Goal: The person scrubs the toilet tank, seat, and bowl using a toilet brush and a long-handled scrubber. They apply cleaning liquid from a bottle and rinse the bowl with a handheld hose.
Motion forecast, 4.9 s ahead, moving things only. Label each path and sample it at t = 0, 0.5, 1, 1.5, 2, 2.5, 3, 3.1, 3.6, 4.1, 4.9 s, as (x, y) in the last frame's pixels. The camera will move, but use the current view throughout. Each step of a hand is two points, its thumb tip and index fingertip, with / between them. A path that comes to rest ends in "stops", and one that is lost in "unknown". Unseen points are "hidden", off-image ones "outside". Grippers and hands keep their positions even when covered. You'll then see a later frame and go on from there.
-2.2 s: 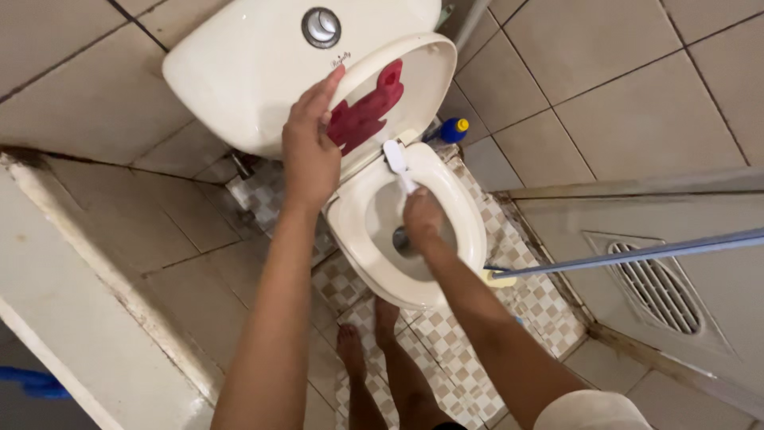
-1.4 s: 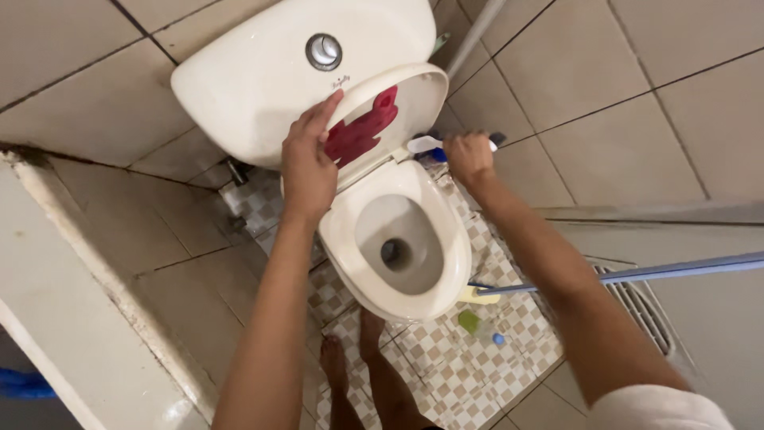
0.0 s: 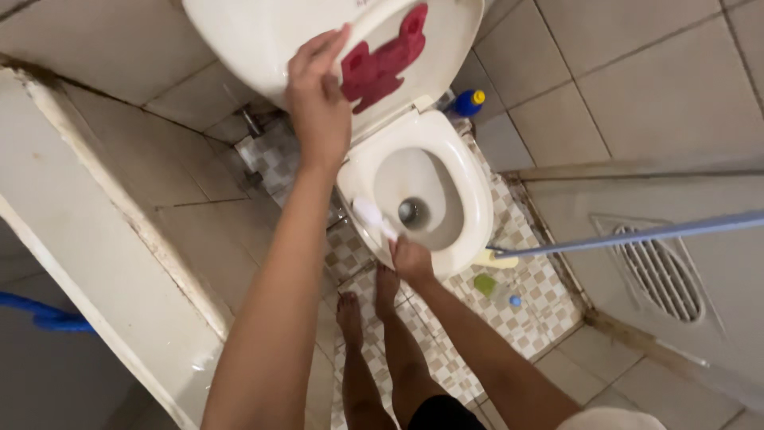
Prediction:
white hand scrub brush with dark bristles: (381, 226) (420, 263) (490, 240) (403, 172) (472, 131) (478, 141) (501, 233) (485, 249) (372, 205) (361, 185) (398, 261)
left hand: (334, 69)/(343, 24) (348, 207)/(350, 184) (387, 235)/(392, 213) (423, 84)/(428, 20) outside (456, 4)/outside (446, 162)/(453, 137) (430, 224)/(434, 207) (387, 305)/(385, 297) (384, 297)/(382, 292) (380, 248)/(375, 241)
right hand: (385, 235)/(396, 236) (426, 286)/(433, 292) (491, 255)/(493, 267) (417, 183)/(425, 191) (482, 141)/(481, 159) (493, 149)/(497, 164) (510, 247)/(507, 256) (502, 259)/(502, 264) (390, 217)/(393, 217) (381, 210)/(385, 211) (416, 283)/(424, 278)

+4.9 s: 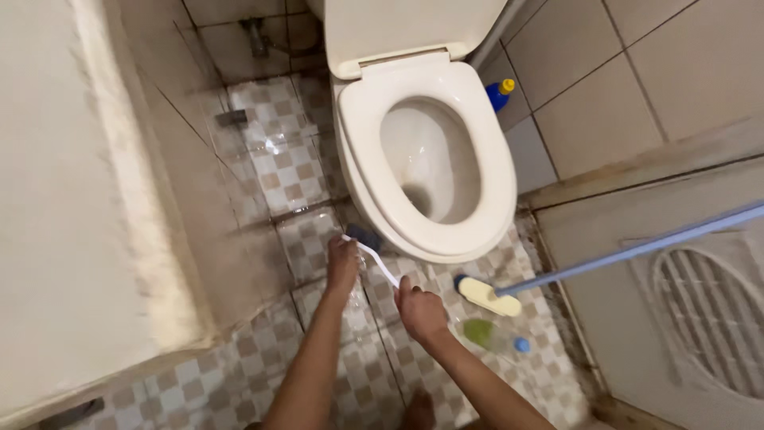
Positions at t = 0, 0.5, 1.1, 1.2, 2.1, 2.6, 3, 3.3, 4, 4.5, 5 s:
white hand scrub brush with dark bristles: (376, 256) (379, 231) (381, 194) (381, 180) (378, 222) (379, 223) (402, 231) (414, 251) (417, 264) (389, 259) (403, 262)
left hand: (354, 240)/(348, 234) (376, 224)/(369, 206) (382, 217)/(384, 208) (366, 210)/(374, 205) (361, 232)/(361, 218) (364, 214)/(367, 204) (373, 219)/(375, 212) (382, 243)/(381, 242) (368, 257)/(366, 246) (439, 262)/(439, 253) (440, 258)/(442, 246)
right hand: (396, 287)/(406, 283) (380, 246)/(386, 246) (378, 215)/(388, 216) (373, 199)/(379, 200) (394, 243)/(400, 239) (404, 248)/(408, 242) (418, 260)/(425, 257) (428, 268)/(438, 265) (434, 273)/(448, 273) (386, 272)/(372, 270) (400, 266)/(378, 272)

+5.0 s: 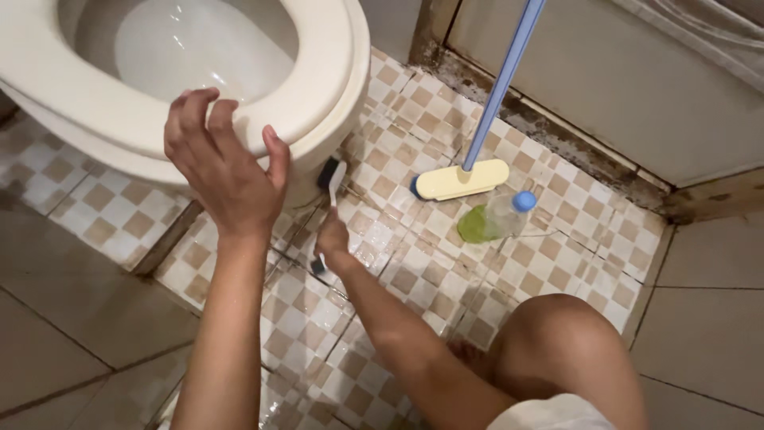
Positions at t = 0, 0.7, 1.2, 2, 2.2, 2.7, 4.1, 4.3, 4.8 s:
white hand scrub brush with dark bristles: (332, 198) (372, 132) (335, 195) (373, 129) (400, 84) (371, 118) (399, 50) (398, 21) outside
left hand: (266, 133)/(233, 106) (271, 125)/(239, 96) (292, 111)/(261, 82) (366, 47)/(356, 2) (349, 24)/outside (346, 29)/(319, 3) (355, 16)/outside (346, 2)/outside outside
right hand: (330, 206)/(311, 232) (360, 181)/(337, 203) (335, 220)/(315, 237) (388, 144)/(376, 170) (420, 100)/(422, 148) (389, 125)/(378, 168) (421, 58)/(442, 97) (427, 15)/(451, 77) outside

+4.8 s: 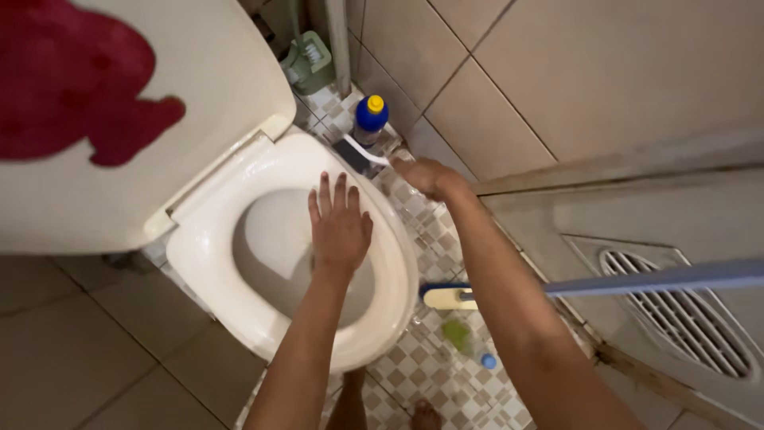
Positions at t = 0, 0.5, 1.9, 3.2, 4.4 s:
white hand scrub brush with dark bristles: (371, 158) (383, 193) (409, 277) outside (400, 391)
left hand: (366, 214)/(352, 186) (370, 203)/(351, 177) (356, 426)/(331, 391) outside outside
right hand: (391, 157)/(408, 170) (400, 183)/(421, 215) (427, 309)/(428, 330) outside outside/(416, 422)

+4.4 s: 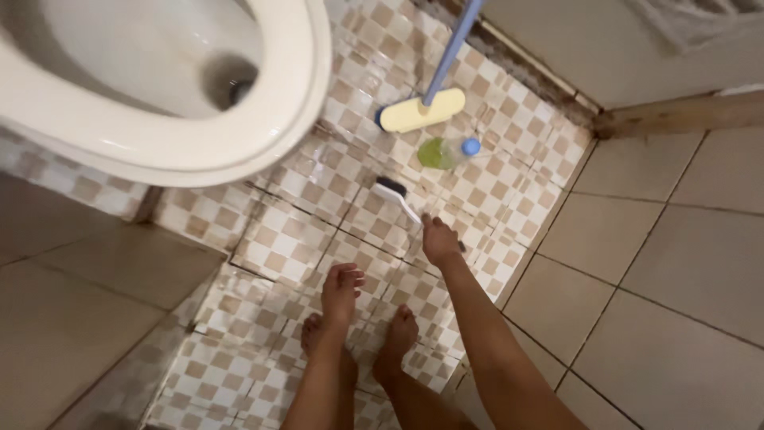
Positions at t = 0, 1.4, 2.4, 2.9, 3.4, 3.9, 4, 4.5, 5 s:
white hand scrub brush with dark bristles: (405, 205) (427, 186) stops
clear bottle of green liquid with blue cap: (446, 150) (297, 276) (227, 31) (199, 18) (225, 48) outside outside outside outside
left hand: (353, 274)/(354, 269) outside (86, 259)/(115, 239) (42, 334)/(70, 316) (106, 173)/(122, 161) outside outside outside outside

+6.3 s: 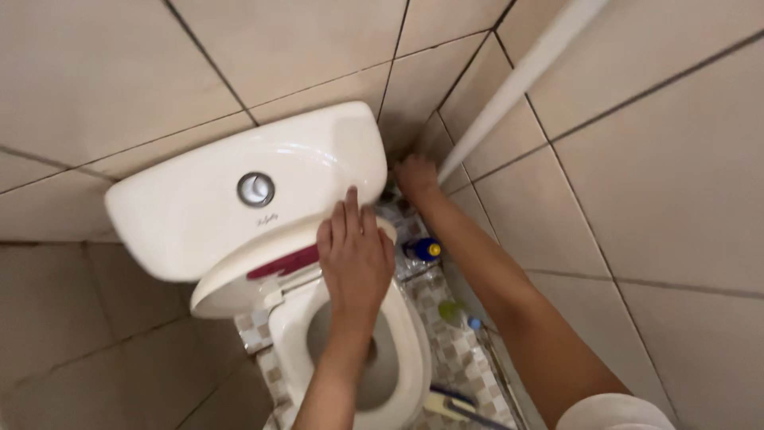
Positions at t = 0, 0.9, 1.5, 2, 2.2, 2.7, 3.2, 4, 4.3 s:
pale green long-handled toilet brush: hidden (375, 426) outside outside outside outside outside (425, 413) outside
left hand: (379, 228)/(366, 202) outside outside outside outside outside outside outside outside
right hand: (405, 176)/(407, 173) outside outside outside outside outside outside outside outside

